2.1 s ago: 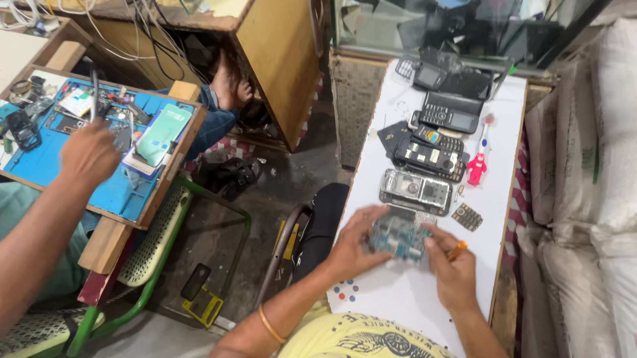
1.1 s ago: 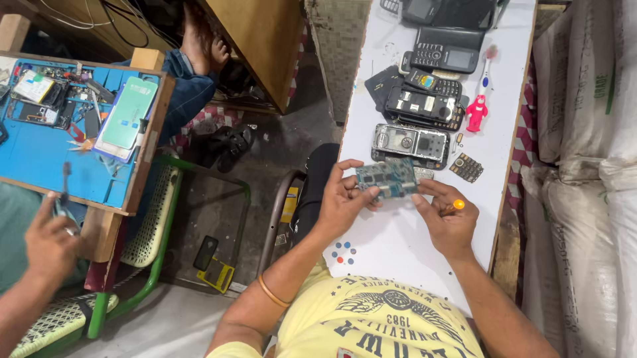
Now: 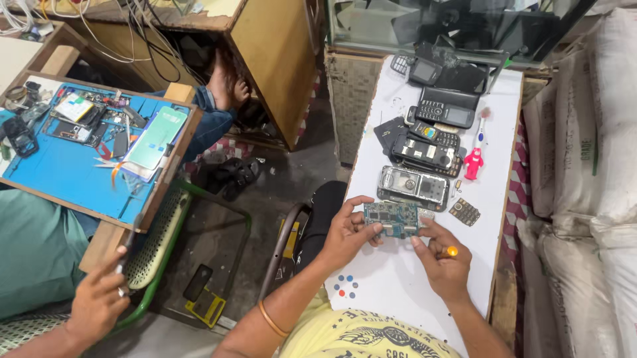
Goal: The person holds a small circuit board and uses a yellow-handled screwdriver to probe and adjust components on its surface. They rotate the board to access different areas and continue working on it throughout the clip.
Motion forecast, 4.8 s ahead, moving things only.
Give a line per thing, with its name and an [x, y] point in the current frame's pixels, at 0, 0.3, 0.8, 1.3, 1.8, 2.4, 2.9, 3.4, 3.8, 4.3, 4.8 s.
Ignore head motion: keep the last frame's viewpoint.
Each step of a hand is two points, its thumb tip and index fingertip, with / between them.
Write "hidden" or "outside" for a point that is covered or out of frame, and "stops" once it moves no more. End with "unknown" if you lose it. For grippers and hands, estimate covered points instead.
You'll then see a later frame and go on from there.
yellow-handled screwdriver: [449, 252] [444, 254] [443, 257] [441, 260] [439, 264] [439, 259] [441, 257] [444, 254] [455, 248] stops
left hand: [378, 226]/[373, 200] [378, 226]/[373, 199] [380, 229]/[377, 201] [377, 228]/[375, 197] [377, 228]/[375, 195] [376, 229]/[374, 200] [377, 231]/[376, 201] [378, 231]/[377, 205] [380, 235]/[377, 209] [396, 257]/[387, 210] [393, 255]/[381, 211]

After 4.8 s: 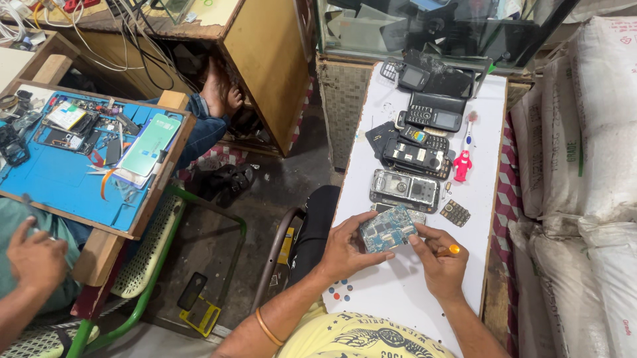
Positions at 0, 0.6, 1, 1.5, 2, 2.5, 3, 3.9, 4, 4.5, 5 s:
left hand: [389, 257]/[375, 213] [389, 257]/[380, 214] [387, 259]/[379, 216] [385, 263]/[382, 222] [385, 263]/[384, 222] [383, 267]/[384, 227] [384, 265]/[386, 226] [387, 260]/[381, 219] stops

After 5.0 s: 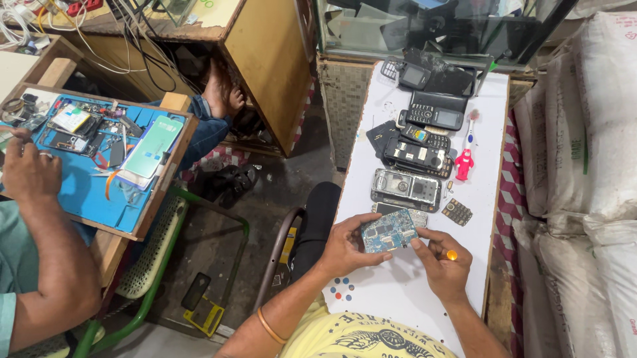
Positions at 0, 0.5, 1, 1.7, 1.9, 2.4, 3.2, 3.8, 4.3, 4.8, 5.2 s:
yellow-handled screwdriver: [450, 255] [448, 256] [445, 255] [444, 257] [446, 255] [439, 263] [435, 263] stops
right hand: [415, 243]/[419, 230] [415, 242]/[418, 230] [414, 243]/[416, 231] [412, 244]/[419, 222] [412, 243]/[418, 224] [409, 247]/[419, 222] [410, 246]/[418, 222] [407, 246]/[415, 223] [406, 248]/[417, 220] stops

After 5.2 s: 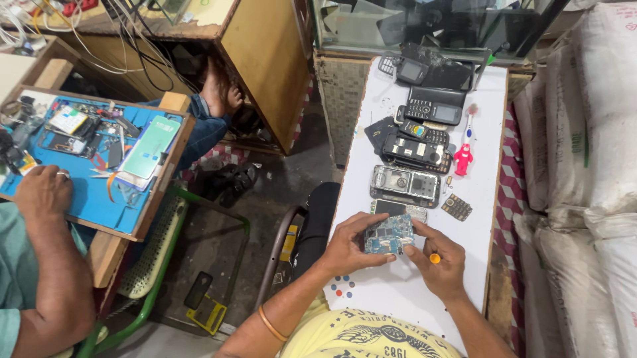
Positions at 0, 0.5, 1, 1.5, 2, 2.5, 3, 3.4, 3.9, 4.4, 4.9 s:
small blue circuit board: [389, 235] [389, 234] [350, 202] [381, 235] [399, 247] [392, 255] [395, 254] [394, 245] [395, 254] stops
yellow-handled screwdriver: [435, 259] [438, 259] [468, 242] [468, 247] [446, 253] [430, 256] [433, 257] [421, 274] [421, 278] [425, 274] [427, 269]
left hand: [390, 261]/[388, 215] [390, 260]/[387, 215] [350, 204]/[359, 196] [389, 260]/[382, 217] [396, 258]/[392, 230] [387, 242]/[387, 225] [391, 240]/[386, 224] [390, 244]/[388, 227] [391, 250]/[393, 232] [392, 246]/[390, 230] [393, 246]/[396, 233]
right hand: [405, 246]/[414, 220] [407, 250]/[417, 226] [472, 220]/[445, 206] [446, 229]/[430, 218] [421, 241]/[419, 226] [404, 248]/[405, 229] [404, 250]/[409, 231] [401, 254]/[415, 235] [400, 258]/[406, 239] stops

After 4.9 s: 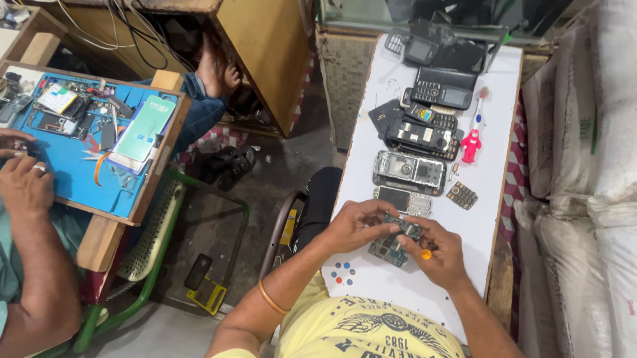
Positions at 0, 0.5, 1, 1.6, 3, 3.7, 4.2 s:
small blue circuit board: [395, 241] [413, 218] [405, 229] [399, 234] [400, 230] [398, 233] [395, 233]
yellow-handled screwdriver: [426, 254] [451, 240] [455, 230] [451, 230] [455, 228] [449, 232] [443, 229]
left hand: [393, 230]/[397, 217] [406, 256]/[398, 194] [387, 237]/[395, 202] [392, 247]/[398, 206] [392, 247]/[401, 204] [391, 254]/[403, 207] [391, 258]/[400, 210]
right hand: [401, 241]/[407, 220] [425, 222]/[440, 207] [426, 232]/[423, 229] [420, 237]/[420, 228] [424, 230]/[422, 219] [418, 236]/[411, 215] [412, 235]/[408, 218]

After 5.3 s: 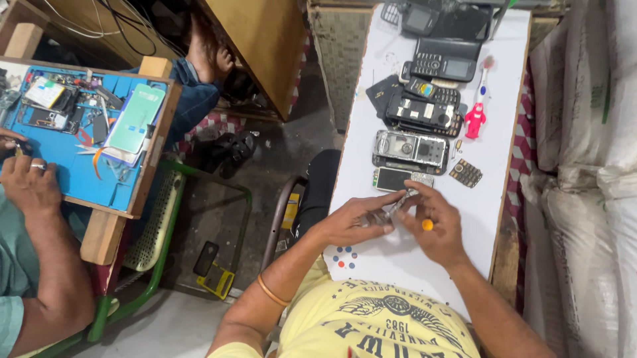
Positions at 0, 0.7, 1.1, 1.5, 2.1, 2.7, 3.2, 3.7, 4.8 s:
small blue circuit board: [390, 208] [381, 208] [381, 209] [381, 213] [388, 206] [390, 202] [391, 193] [385, 186] [384, 192]
yellow-handled screwdriver: [428, 224] [432, 212] [425, 215] [419, 220] [426, 217] [439, 211] [441, 206] [433, 210] [423, 239]
left hand: [388, 231]/[398, 194] [377, 214]/[385, 228] [378, 214]/[385, 227] [379, 217]/[384, 231] [380, 217]/[389, 219] [372, 215]/[380, 182] [376, 219]/[373, 173] [373, 209]/[363, 162] [382, 217]/[376, 169]
right hand: [400, 217]/[408, 183] [400, 205]/[404, 193] [399, 206]/[404, 189] [396, 207]/[396, 194] [404, 205]/[407, 181] [407, 208]/[419, 200] [412, 199]/[419, 185] [407, 207]/[417, 171] [396, 218]/[404, 205]

